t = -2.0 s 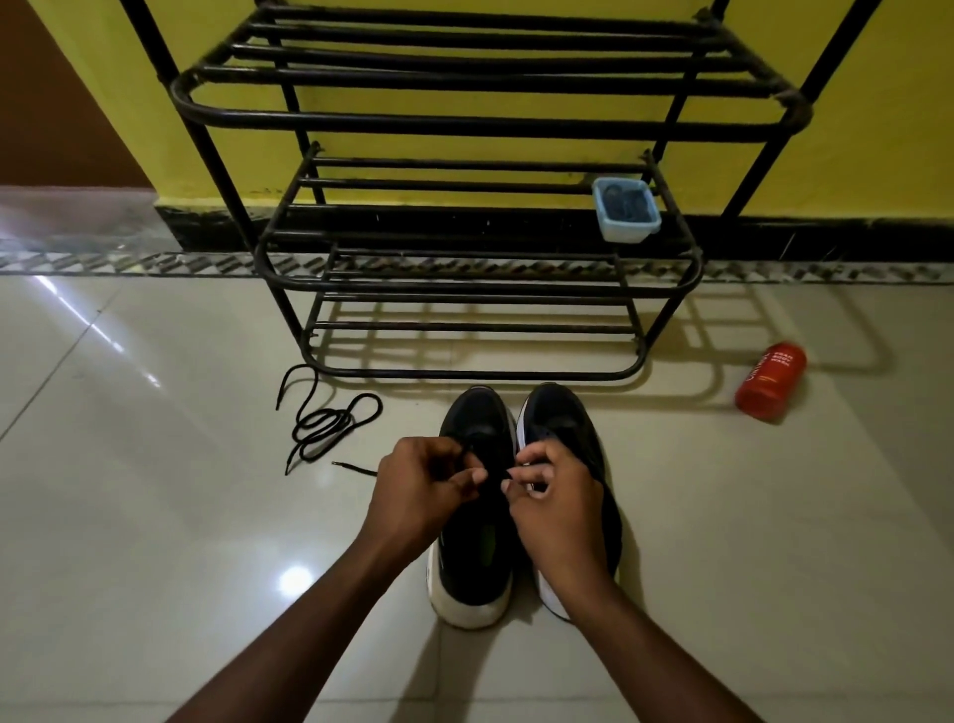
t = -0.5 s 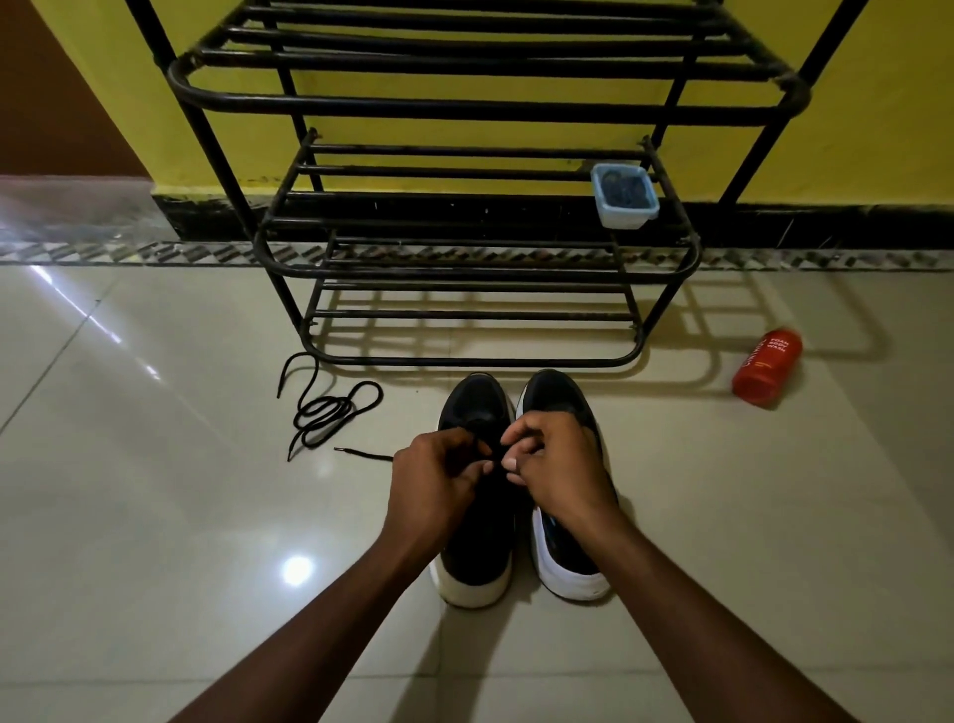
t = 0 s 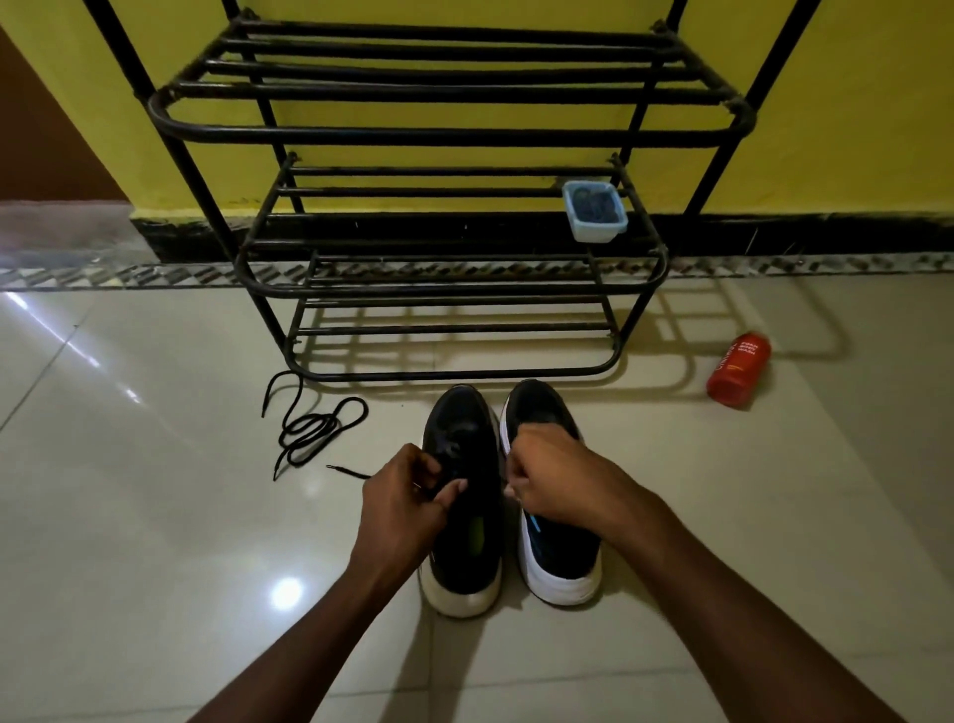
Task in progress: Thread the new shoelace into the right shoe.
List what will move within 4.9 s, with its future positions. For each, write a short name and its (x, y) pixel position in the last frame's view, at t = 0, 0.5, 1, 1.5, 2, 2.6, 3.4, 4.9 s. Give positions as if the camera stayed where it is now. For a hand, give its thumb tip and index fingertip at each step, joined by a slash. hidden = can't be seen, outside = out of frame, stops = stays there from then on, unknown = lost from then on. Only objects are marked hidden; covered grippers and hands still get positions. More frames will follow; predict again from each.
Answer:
black shoelace: (468, 465) (474, 459) (464, 464) (464, 453) (468, 430) (459, 413) (467, 456) (469, 452)
left hand: (464, 481)/(438, 477) (457, 476)/(437, 477) (406, 447)/(440, 415) (433, 356)/(447, 379) (441, 313)/(445, 292) (433, 304)/(437, 302) (461, 474)/(464, 455) (456, 449)/(446, 458)
right hand: (503, 484)/(523, 495) (504, 387)/(504, 427) (527, 374)/(492, 376) (523, 331)/(533, 297) (494, 307)/(495, 293) (490, 292)/(490, 281) (474, 487)/(481, 452) (491, 502)/(493, 457)

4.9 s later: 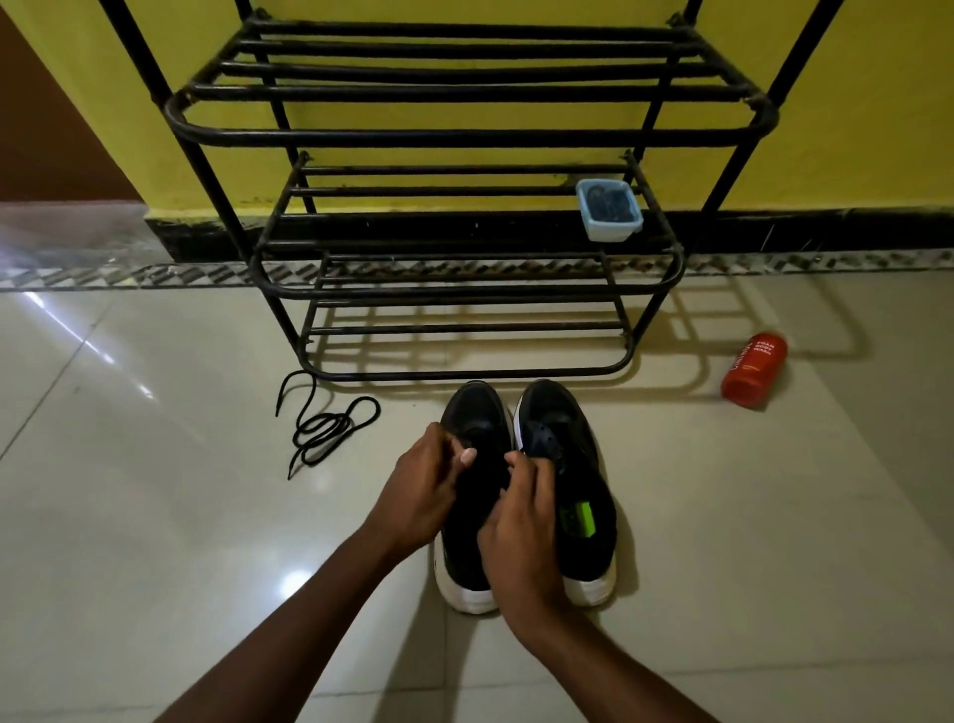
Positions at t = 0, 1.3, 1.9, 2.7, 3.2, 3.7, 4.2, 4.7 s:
black shoelace: (483, 453) (479, 424) (487, 393) (492, 386) (493, 380) (478, 441) (462, 462) (461, 463)
left hand: (470, 451)/(460, 459) (449, 314)/(459, 315) (468, 299)/(475, 302) (487, 310)/(498, 313) (484, 300)/(494, 305) (412, 341)/(417, 355) (431, 456)/(421, 453) (446, 412)/(451, 408)
right hand: (505, 504)/(506, 459) (522, 313)/(524, 298) (506, 311)/(506, 299) (513, 316)/(509, 301) (510, 315)/(506, 297) (508, 359)/(513, 371) (502, 444)/(498, 440) (485, 409)/(492, 402)

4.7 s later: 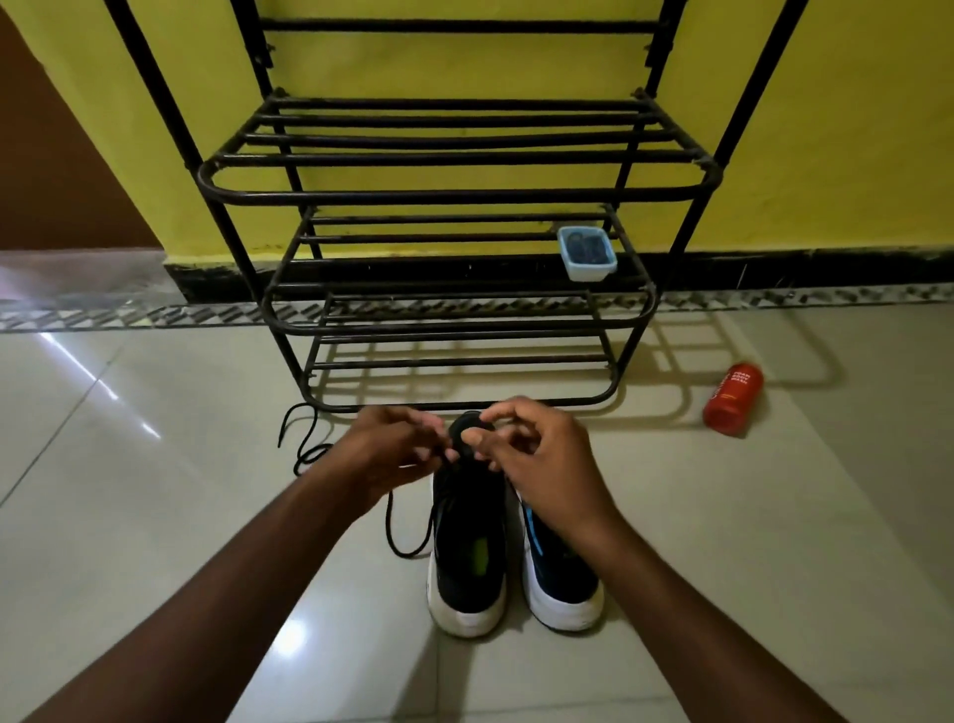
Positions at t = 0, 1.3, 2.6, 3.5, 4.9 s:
black shoelace: (450, 484) (480, 456) (468, 494) (474, 489) (472, 476)
left hand: (437, 439)/(442, 435) (486, 468)/(479, 473) (415, 488)/(405, 507) (420, 464)/(417, 493) (480, 486)/(465, 464)
right hand: (471, 432)/(478, 427) (502, 432)/(494, 427) (543, 492)/(578, 505) (546, 491)/(558, 500) (498, 471)/(476, 467)

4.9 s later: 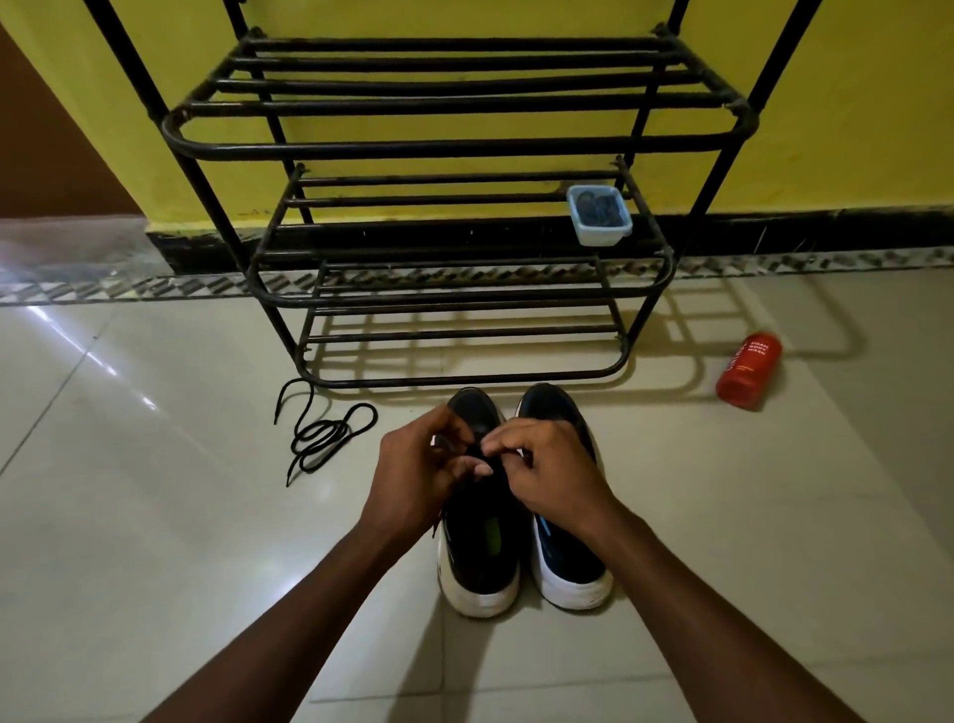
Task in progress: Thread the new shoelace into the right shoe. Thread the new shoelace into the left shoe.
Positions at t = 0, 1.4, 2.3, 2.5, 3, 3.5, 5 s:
left hand: (485, 465)/(469, 443) (466, 410)/(464, 423) (455, 431)/(459, 418) (470, 450)/(470, 421) (397, 471)/(428, 451) (389, 500)/(421, 484) (286, 478)/(285, 477)
right hand: (504, 449)/(481, 445) (486, 457)/(473, 451) (492, 441)/(491, 430) (491, 438)/(491, 426) (534, 465)/(531, 450) (554, 478)/(551, 471) (395, 471)/(392, 442)

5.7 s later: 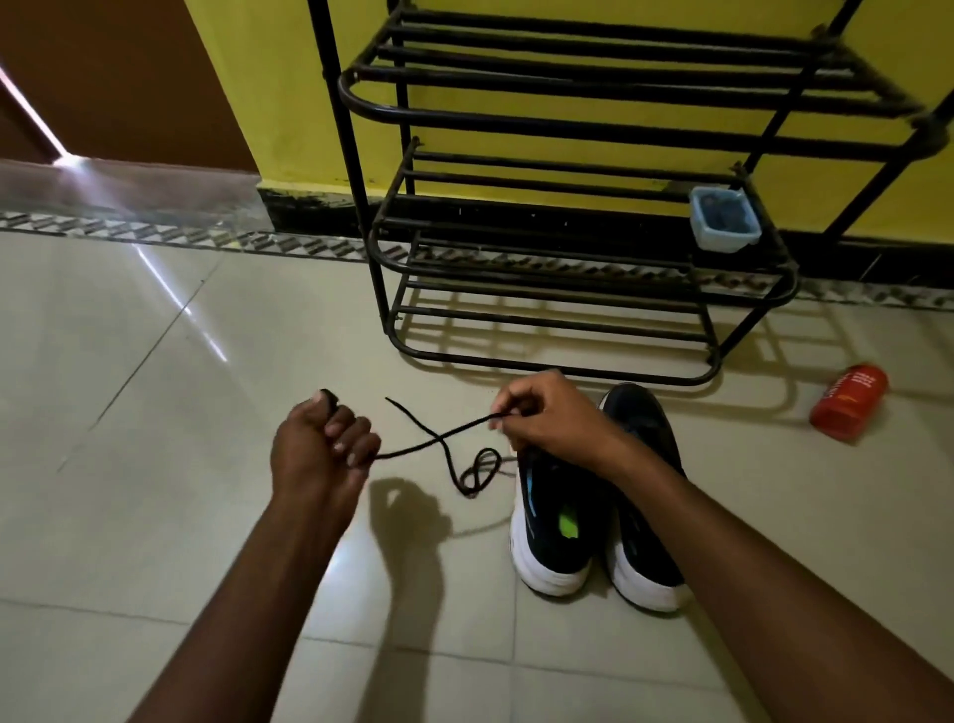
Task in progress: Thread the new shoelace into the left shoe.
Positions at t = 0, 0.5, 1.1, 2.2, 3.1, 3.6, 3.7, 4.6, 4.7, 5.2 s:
black shoelace: (455, 447) (501, 485) (498, 528) (590, 555) (710, 700) (701, 683) (702, 678) (729, 651) (722, 639) (636, 582)
left hand: (340, 405)/(330, 414) (493, 460)/(495, 476) (497, 483)/(497, 495) (587, 495)/(570, 551) (650, 609)/(648, 572) (651, 536)/(651, 554) (669, 548)/(662, 540) (714, 469)/(724, 463) (709, 444)/(718, 452) (642, 418)/(648, 403)
right hand: (494, 423)/(492, 424) (502, 420)/(501, 414) (520, 441)/(521, 434) (644, 470)/(637, 465) (712, 532)/(698, 521) (740, 496)/(730, 482) (734, 493)/(727, 479) (759, 457)/(763, 441) (771, 438)/(769, 427) (657, 456)/(660, 421)

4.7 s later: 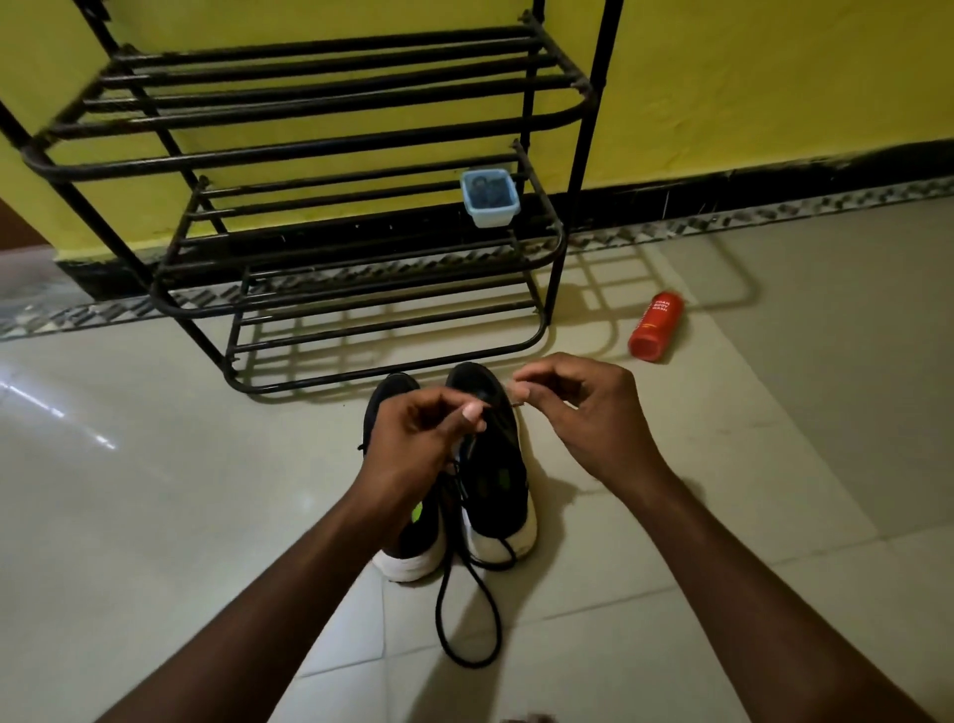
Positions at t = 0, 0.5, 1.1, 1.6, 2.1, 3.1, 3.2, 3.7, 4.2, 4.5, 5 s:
black shoelace: (467, 574) (459, 553) (459, 553) (462, 556) (462, 562) stops
left hand: (473, 405)/(484, 409) (461, 394)/(463, 379) (471, 400)/(473, 401) (481, 402)/(480, 401) (478, 397)/(479, 396) (480, 398)/(483, 397) (480, 397)/(484, 396) (481, 400)/(485, 401) (477, 403)/(484, 402) (481, 402)/(477, 398) (481, 407)/(478, 397)
right hand: (520, 385)/(517, 376) (481, 424)/(484, 391) (497, 408)/(495, 398) (498, 407)/(496, 397) (498, 409)/(494, 400) (497, 408)/(494, 400) (498, 406)/(495, 398) (502, 406)/(499, 385) (492, 419)/(503, 382) (498, 401)/(506, 386) (510, 404)/(499, 402)

